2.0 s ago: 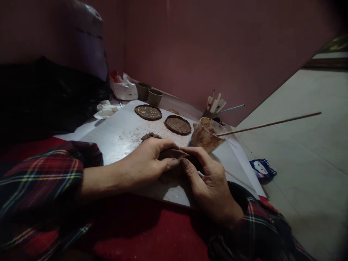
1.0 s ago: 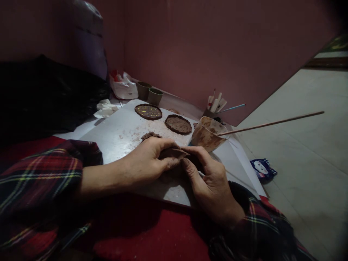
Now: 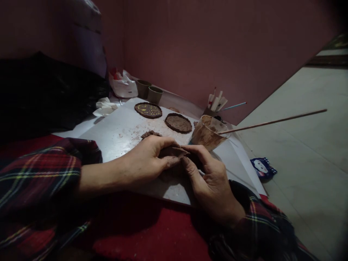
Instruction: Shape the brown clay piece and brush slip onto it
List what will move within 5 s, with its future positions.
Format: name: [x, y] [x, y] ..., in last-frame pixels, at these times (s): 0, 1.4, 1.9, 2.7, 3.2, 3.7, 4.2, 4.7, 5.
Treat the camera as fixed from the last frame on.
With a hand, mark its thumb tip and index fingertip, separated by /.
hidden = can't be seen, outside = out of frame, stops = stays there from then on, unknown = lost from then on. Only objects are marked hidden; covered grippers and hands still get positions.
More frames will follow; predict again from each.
left hand: [182, 160]/[184, 159] [179, 159]/[184, 158] [184, 153]/[190, 153] [186, 167]/[192, 146] [188, 161]/[188, 140] [189, 159]/[191, 139] [192, 153]/[191, 143] [190, 152]/[185, 158] [190, 151]/[186, 157]
right hand: [184, 159]/[179, 150] [184, 161]/[179, 150] [188, 157]/[183, 148] [192, 150]/[186, 146] [179, 166]/[186, 142] [177, 168]/[187, 142] [187, 161]/[188, 143] [189, 161]/[186, 150] [188, 159]/[185, 151]

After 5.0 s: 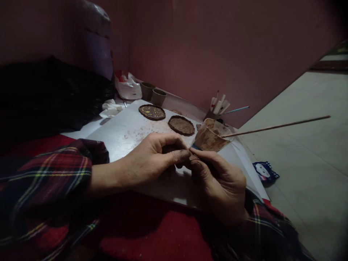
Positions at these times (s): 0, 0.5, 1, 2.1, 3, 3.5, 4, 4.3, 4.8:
flattened brown clay piece: [183, 155] [184, 153] [187, 155] [187, 156] [190, 151] [186, 156] [184, 158] [182, 155] [187, 153]
left hand: [195, 154]/[191, 159] [194, 154]/[195, 150] [193, 157]/[199, 150] [189, 150]/[190, 148] [187, 140]/[197, 136] [197, 167]/[200, 149] [198, 167]/[202, 156] [192, 160]/[191, 155] [190, 151]/[188, 144]
right hand: [193, 161]/[190, 153] [193, 163]/[193, 150] [192, 165]/[196, 146] [195, 164]/[189, 154] [209, 152]/[205, 143] [197, 168]/[191, 150] [194, 168]/[193, 152] [189, 167]/[186, 156] [192, 157]/[192, 146]

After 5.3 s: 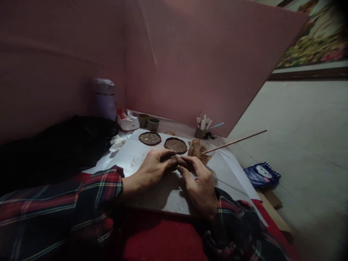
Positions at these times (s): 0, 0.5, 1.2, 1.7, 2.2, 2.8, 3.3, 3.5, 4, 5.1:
flattened brown clay piece: [178, 162] [176, 165] [173, 165] [173, 168] [175, 167] [172, 168] [174, 170] [174, 167] [177, 168] [175, 172]
left hand: [182, 159]/[182, 157] [177, 167]/[180, 160] [182, 167]/[178, 161] [179, 167]/[179, 162] [175, 158]/[179, 156] [180, 174]/[181, 163] [177, 176]/[178, 163] [178, 170]/[177, 160] [178, 162]/[181, 161] [178, 166]/[182, 166]
right hand: [181, 165]/[179, 158] [183, 172]/[179, 165] [179, 175]/[181, 163] [177, 173]/[175, 167] [177, 171]/[176, 167] [176, 173]/[176, 165] [177, 174]/[175, 171] [180, 168]/[178, 166] [184, 167]/[181, 162] [178, 177]/[176, 167]

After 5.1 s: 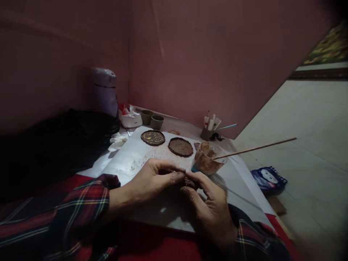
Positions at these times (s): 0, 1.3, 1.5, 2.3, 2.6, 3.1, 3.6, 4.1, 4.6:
flattened brown clay piece: [182, 181] [184, 184] [183, 184] [178, 181] [178, 178] [181, 185] [178, 189] [183, 186] [177, 192]
left hand: [186, 175]/[190, 175] [186, 179]/[181, 169] [185, 181]/[183, 175] [188, 197]/[188, 182] [189, 187]/[183, 176] [185, 191]/[182, 179] [186, 197]/[190, 184] [185, 180]/[187, 168] [173, 186]/[175, 181]
right hand: [185, 187]/[183, 174] [198, 181]/[187, 179] [191, 185]/[184, 181] [183, 183]/[182, 183] [197, 175]/[182, 174] [183, 181]/[181, 181] [180, 184]/[184, 191] [195, 175]/[184, 170] [173, 208]/[173, 192]

